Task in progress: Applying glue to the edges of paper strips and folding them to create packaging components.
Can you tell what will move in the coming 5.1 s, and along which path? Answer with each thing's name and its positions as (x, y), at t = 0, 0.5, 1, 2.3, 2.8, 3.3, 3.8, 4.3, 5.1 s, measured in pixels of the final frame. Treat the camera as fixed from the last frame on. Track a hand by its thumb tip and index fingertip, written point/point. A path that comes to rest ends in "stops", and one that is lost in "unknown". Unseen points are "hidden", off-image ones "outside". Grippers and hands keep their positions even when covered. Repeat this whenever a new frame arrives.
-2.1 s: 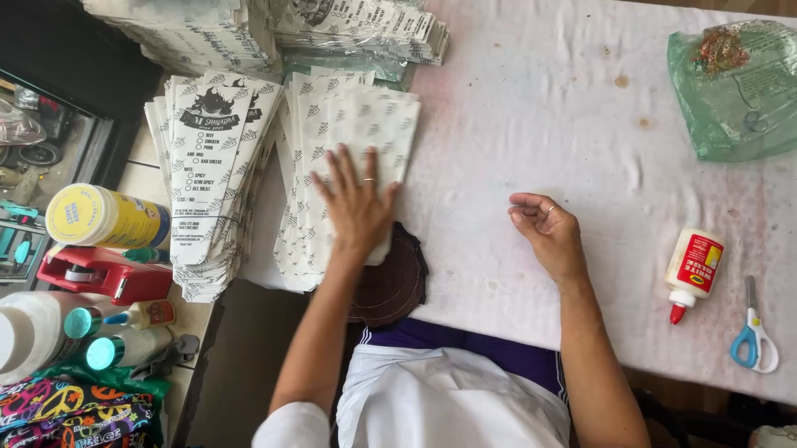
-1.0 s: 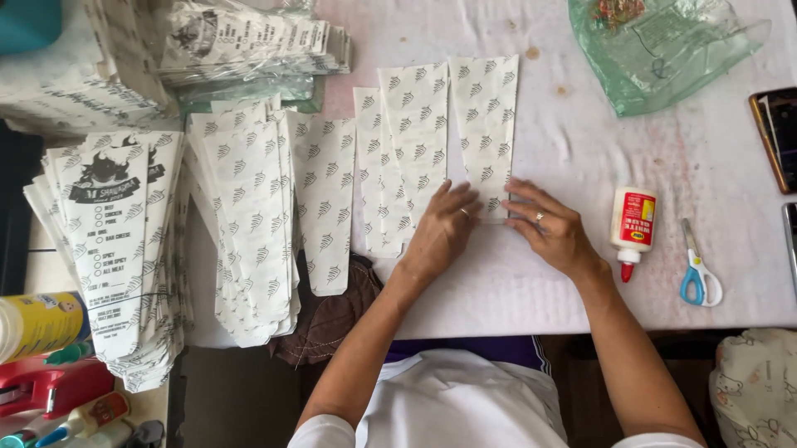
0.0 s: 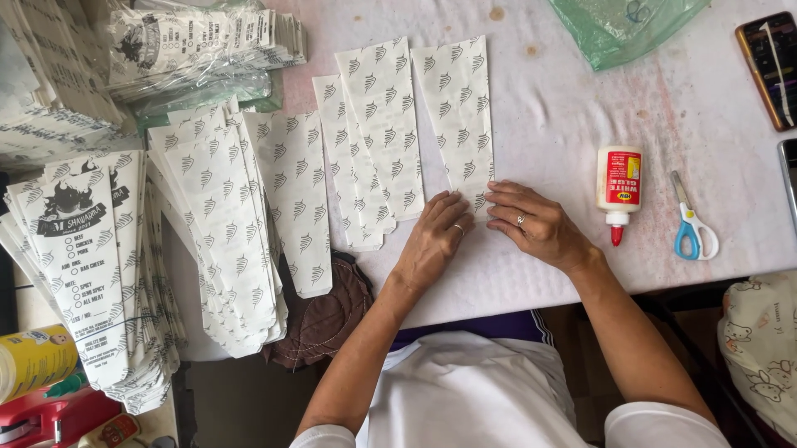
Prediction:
white patterned paper sleeve: (457, 121) (456, 118) (459, 119) (568, 95) (571, 105) (574, 101) (595, 99) (607, 85) (611, 101)
white patterned paper sleeve: (384, 124) (384, 124) (384, 124) (384, 124) (384, 124) (384, 124) (384, 124) (384, 124) (493, 115)
green plastic bag: (619, 22) (619, 22) (619, 22) outside outside outside (736, 6) stops
white glue bottle with red cap: (619, 185) (619, 185) (619, 185) (619, 185) (619, 185) (619, 185) (685, 192) (682, 208) (682, 208)
left hand: (474, 222)/(470, 218) (469, 212)/(464, 217) (460, 212)/(466, 199) (557, 193)/(567, 172) (562, 200)/(574, 179) (562, 200)/(573, 179) (581, 199)/(594, 177) (473, 187)/(489, 163) (489, 196)/(487, 178)
right hand: (486, 221)/(487, 212) (484, 211)/(489, 210) (512, 204)/(505, 199) outside unknown

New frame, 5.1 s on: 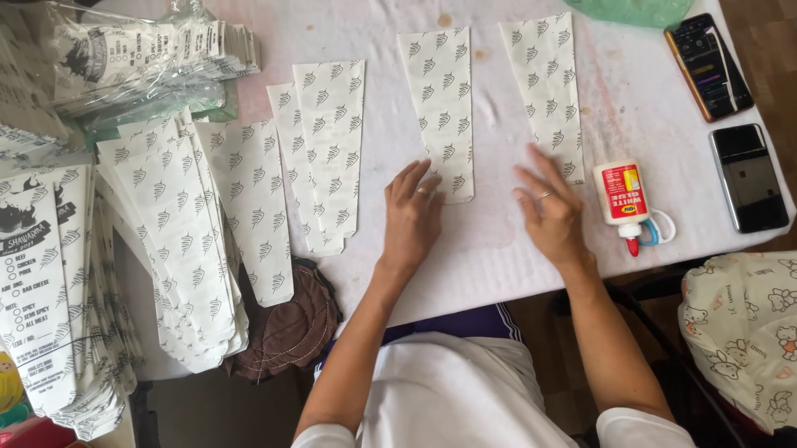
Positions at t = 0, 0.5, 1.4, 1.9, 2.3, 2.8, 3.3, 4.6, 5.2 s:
white patterned paper sleeve: (442, 115) (450, 120) (448, 118) (485, 106) stops
white patterned paper sleeve: (334, 147) (334, 147) (334, 147) (334, 147) (334, 147) (334, 147) (417, 118) (428, 118) (430, 118)
left hand: (444, 193)/(441, 176) (454, 207)/(453, 202) (443, 202)/(448, 191) (494, 190)/(503, 169) (499, 188)/(510, 165) (401, 192)/(418, 161) (415, 184)/(415, 153) (445, 198)/(443, 196) (435, 201)/(445, 177)
right hand: (513, 190)/(512, 167) (472, 209)/(470, 201) (482, 200)/(476, 194) (541, 184)/(540, 160) (544, 177)/(542, 154) (534, 178)/(527, 153) (517, 186)/(511, 164) (459, 198)/(464, 197) (488, 188)/(477, 171)

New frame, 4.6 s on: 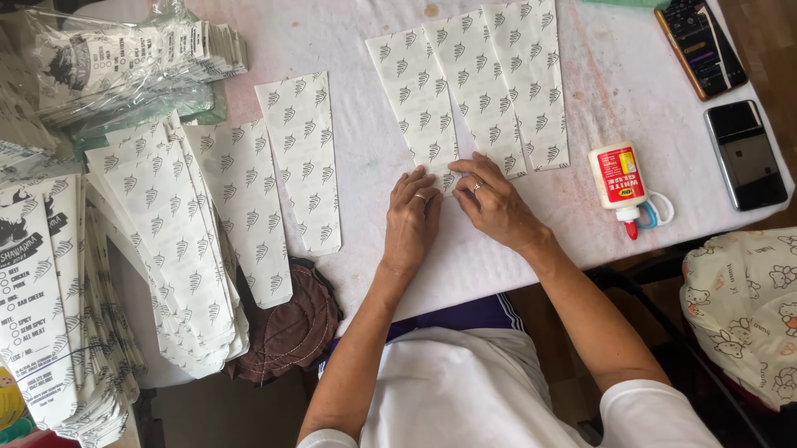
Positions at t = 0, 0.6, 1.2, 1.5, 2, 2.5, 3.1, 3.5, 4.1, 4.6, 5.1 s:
white patterned paper sleeve: (417, 112) (419, 112) (437, 108) stops
white patterned paper sleeve: (305, 162) (305, 162) (305, 162) (296, 153) (383, 105) (386, 112) (381, 119) (382, 118) (382, 114) (389, 109) (390, 113)
white patterned paper sleeve: (247, 212) (247, 212) (247, 212) (247, 212) (247, 212) (247, 212) (247, 212) (247, 212) (247, 212) (247, 212) (280, 182)
left hand: (440, 193)/(437, 191) (429, 196)/(438, 171) (450, 188)/(460, 168) (330, 208)/(339, 174) (419, 159)/(409, 130) (428, 155)/(414, 128) (418, 206)/(416, 197) (418, 201)/(415, 196) (420, 195)/(415, 188) (393, 198)/(405, 185) (303, 218)/(299, 182)
right hand: (453, 192)/(458, 190) (482, 180)/(470, 163) (506, 177)/(506, 155) (487, 183)/(483, 160) (468, 192)/(459, 171) (469, 193)/(459, 173) (437, 202)/(435, 195) (433, 196)/(438, 194) (426, 189)/(429, 186) (431, 188)/(428, 186) (435, 189)/(424, 188)

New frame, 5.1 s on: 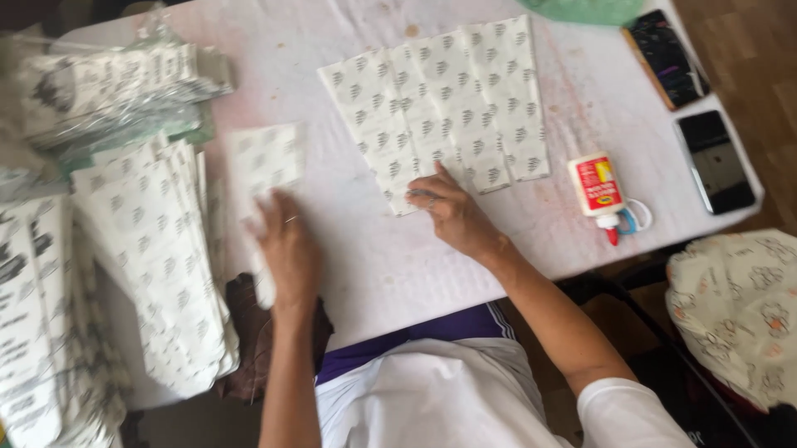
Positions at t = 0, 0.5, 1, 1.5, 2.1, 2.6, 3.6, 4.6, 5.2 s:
white patterned paper sleeve: (268, 199) (329, 157) (333, 150) (330, 154) (328, 151) (329, 152) stops
white patterned paper sleeve: hidden hidden hidden hidden hidden (171, 271) (256, 152) (283, 163) (284, 164)
left hand: (291, 234)/(287, 198) (366, 201)/(349, 167) (355, 196)/(347, 158) (368, 237)/(361, 223) (365, 229)/(360, 228) (357, 228)/(357, 218) (306, 201)/(299, 192) (326, 254)/(323, 241) (321, 241)/(319, 240)
right hand: (421, 203)/(409, 202) (425, 205)/(409, 201) (426, 204)/(408, 201) (385, 232)/(376, 217) (381, 228)/(382, 223) (380, 223)/(378, 220) (383, 223)/(371, 217) (341, 247)/(336, 236) (335, 239)/(339, 235)

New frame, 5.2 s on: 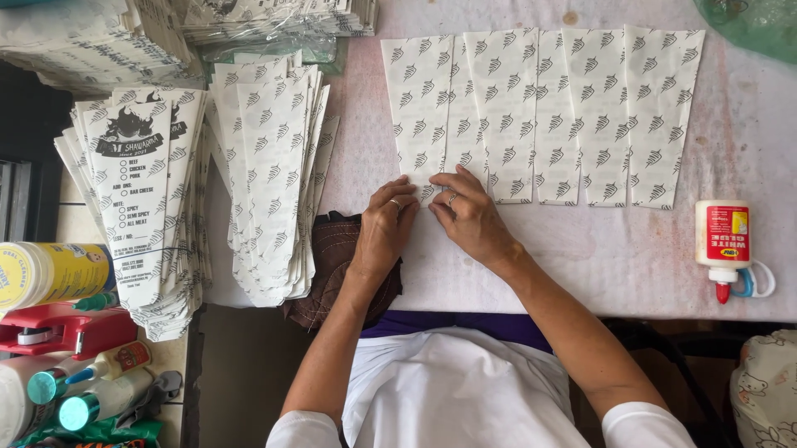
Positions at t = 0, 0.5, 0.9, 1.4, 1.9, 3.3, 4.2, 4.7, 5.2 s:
white patterned paper sleeve: hidden (270, 170) (253, 147) (358, 112) (378, 115) stops
white glue bottle with red cap: (724, 239) (724, 239) (724, 239) (724, 239) (724, 239) (724, 239) (724, 239) (743, 228) (734, 201)
left hand: (418, 203)/(417, 201) (310, 193)/(281, 181) (268, 195)/(273, 202) (371, 171)/(375, 162) (393, 172)/(399, 146) (381, 202)/(375, 201) (386, 196)/(398, 187) (633, 183)/(638, 190) (628, 213)/(637, 183)
right hand: (431, 204)/(437, 202) (438, 203)/(435, 201) (438, 205)/(434, 201) (438, 206)/(433, 201) (438, 206)/(426, 193) (387, 204)/(393, 203) (621, 196)/(639, 180) (729, 234)/(765, 219) (703, 207)/(757, 202)

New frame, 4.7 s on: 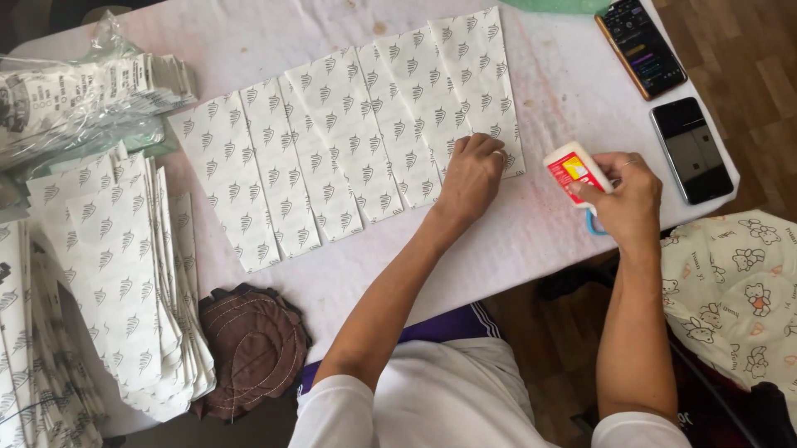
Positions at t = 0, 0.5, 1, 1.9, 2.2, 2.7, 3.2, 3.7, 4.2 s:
white glue bottle with red cap: (579, 175) (555, 160) (559, 157) (574, 157) (565, 156) (536, 163) (524, 168) (501, 172) (516, 170)
left hand: (485, 163)/(491, 169) (498, 189)/(494, 160) (496, 191)/(491, 162) (472, 166)/(492, 156) (479, 160)/(492, 154) (453, 189)/(452, 171) (459, 197)/(453, 170) (444, 176)/(451, 169) (408, 192)/(409, 190)
right hand: (572, 184)/(595, 161) (537, 172)/(574, 154) (541, 167)/(580, 154) (554, 164)/(593, 157) (547, 163)/(590, 153) (520, 176)/(561, 159) (505, 178)/(544, 159) (487, 183)/(524, 164) (502, 179)/(540, 165)

